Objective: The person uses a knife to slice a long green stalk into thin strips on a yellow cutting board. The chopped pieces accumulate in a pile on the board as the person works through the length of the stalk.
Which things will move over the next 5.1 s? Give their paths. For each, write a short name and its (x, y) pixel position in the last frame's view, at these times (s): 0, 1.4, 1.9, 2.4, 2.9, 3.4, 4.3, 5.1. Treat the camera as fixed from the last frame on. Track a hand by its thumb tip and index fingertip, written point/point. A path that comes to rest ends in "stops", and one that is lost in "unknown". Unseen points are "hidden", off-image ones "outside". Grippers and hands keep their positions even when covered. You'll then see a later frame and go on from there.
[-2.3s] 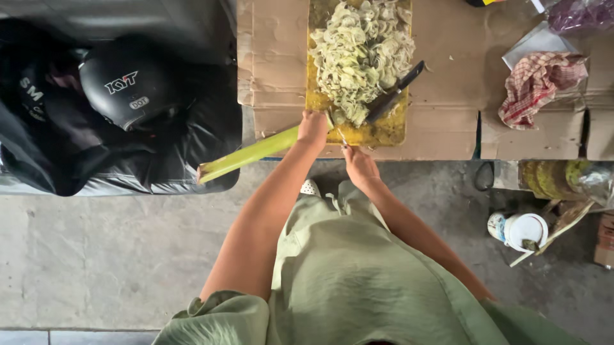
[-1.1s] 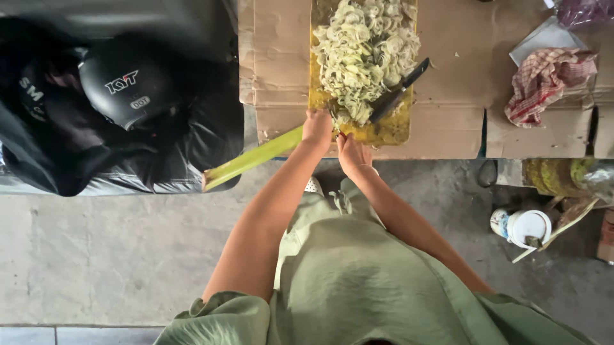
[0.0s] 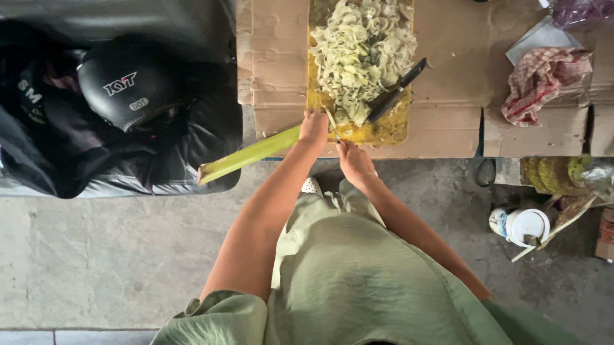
red-handled knife: (338, 137) (339, 134) (342, 142) (353, 138) (380, 118) (353, 135) (341, 141) (340, 142)
right hand: (341, 143)/(344, 147) (339, 137)/(346, 143) (345, 148)/(349, 151) (357, 146)/(360, 146) (385, 106)/(376, 122) (356, 140)/(354, 136) (345, 149)/(347, 152) (344, 151)/(346, 153)

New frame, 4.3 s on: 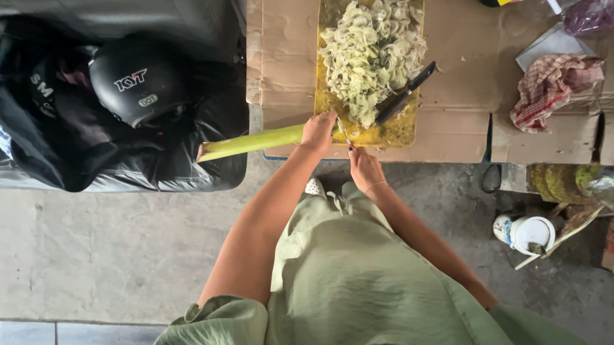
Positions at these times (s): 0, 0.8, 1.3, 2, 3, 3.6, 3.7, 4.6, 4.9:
red-handled knife: (348, 142) (347, 142) (341, 132) (360, 151) (350, 142) (343, 132) (346, 136) (345, 138) (349, 141)
right hand: (352, 150)/(354, 153) (352, 152)/(353, 154) (343, 133)/(347, 138) (365, 159)/(364, 167) (351, 152)/(352, 151) (344, 133)/(349, 140) (347, 141)/(351, 150) (348, 143)/(351, 145) (350, 144)/(355, 149)

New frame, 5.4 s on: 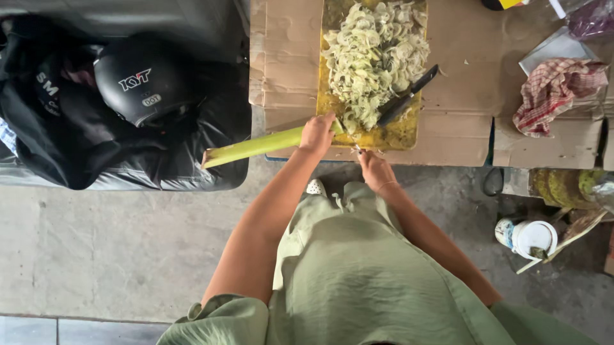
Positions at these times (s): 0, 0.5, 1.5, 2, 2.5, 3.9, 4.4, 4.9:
long green stalk: (272, 143) (270, 145) (270, 143) (272, 144) (276, 150) (277, 147) (284, 160) (281, 161)
red-handled knife: (358, 149) (351, 145) (346, 137) (363, 151) (355, 147) (363, 146) (352, 146) (347, 135)
right hand: (360, 154)/(363, 157) (355, 151)/(359, 156) (349, 141)/(353, 146) (366, 164)/(368, 163) (360, 157)/(360, 159) (366, 158)/(367, 157) (355, 152)/(357, 155) (348, 138)/(352, 144)

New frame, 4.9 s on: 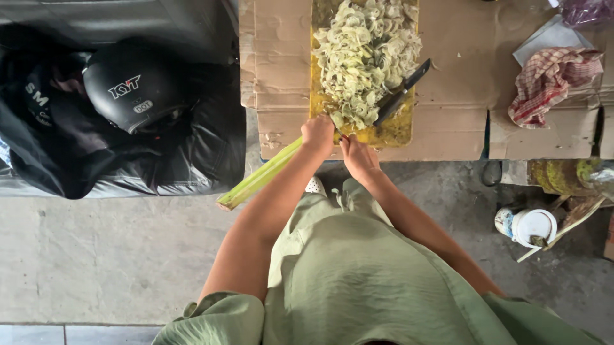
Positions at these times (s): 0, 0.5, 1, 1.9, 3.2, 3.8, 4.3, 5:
red-handled knife: (342, 136) (346, 138) (348, 143) (348, 141) (362, 137) (349, 143) (346, 138) (361, 144)
right hand: (343, 139)/(348, 144) (349, 146)/(351, 151) (354, 151)/(356, 155) (351, 148)/(357, 151) (364, 148)/(366, 144) (354, 147)/(357, 153) (349, 143)/(356, 147) (365, 148)/(368, 153)

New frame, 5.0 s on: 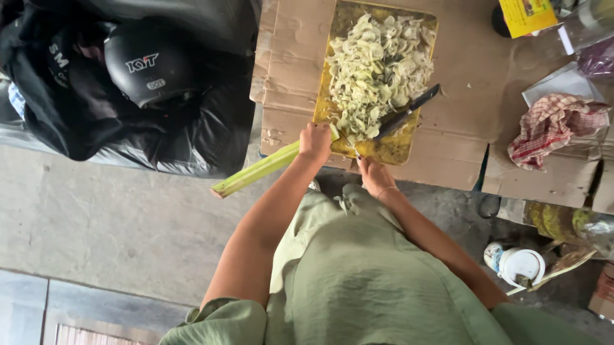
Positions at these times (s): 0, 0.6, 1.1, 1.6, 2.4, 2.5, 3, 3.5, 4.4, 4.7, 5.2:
long green stalk: (274, 161) (276, 163) (276, 163) (277, 165) (277, 166) (276, 167) (277, 167) (277, 170) (283, 167) (289, 161) (284, 157)
red-handled knife: (358, 155) (347, 149) (347, 146) (359, 149) (350, 148) (346, 146) (349, 148) (344, 143) (370, 130) (378, 125) (381, 136)
left hand: (324, 142)/(325, 132) (325, 140)/(326, 133) (325, 142)/(325, 133) (324, 140)/(324, 130) (326, 140)/(326, 135) (325, 146)/(325, 135) (324, 139)/(324, 134) (326, 142)/(324, 133) (335, 138)/(328, 124) (343, 131)/(333, 112) (340, 139)/(337, 123)
right hand: (361, 160)/(364, 165) (351, 154)/(356, 160) (349, 149)/(357, 153) (363, 155)/(364, 159) (350, 153)/(360, 156) (347, 149)/(356, 153) (352, 152)/(358, 158) (344, 146)/(353, 151) (375, 131)/(376, 147) (381, 122)/(384, 141) (382, 123)/(376, 144)

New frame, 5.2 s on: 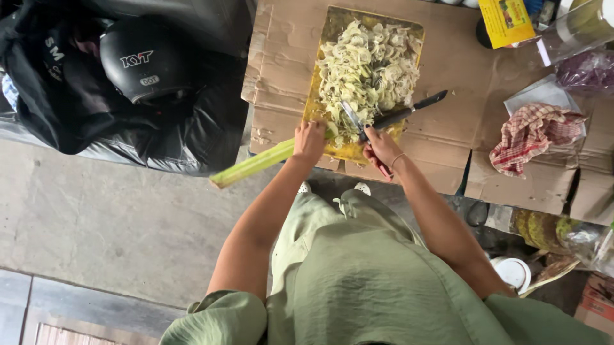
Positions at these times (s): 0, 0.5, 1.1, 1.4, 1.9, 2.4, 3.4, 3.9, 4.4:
long green stalk: (272, 156) (280, 166) (274, 168) stops
red-handled knife: (365, 138) (358, 150) (372, 130) (350, 144) (337, 140) (341, 144) (342, 147) (336, 137) (340, 147)
left hand: (327, 141)/(324, 125) (325, 138)/(314, 117) (322, 140)/(316, 117) (318, 139)/(319, 120) (322, 135)/(321, 129) stops
right hand: (366, 126)/(360, 146) (365, 151)/(364, 166) (374, 128)/(374, 133) (353, 146)/(354, 147) (339, 143)/(341, 146) (344, 146)/(347, 149) (344, 150)/(348, 154) (339, 141)/(342, 144) (343, 150)/(347, 155)

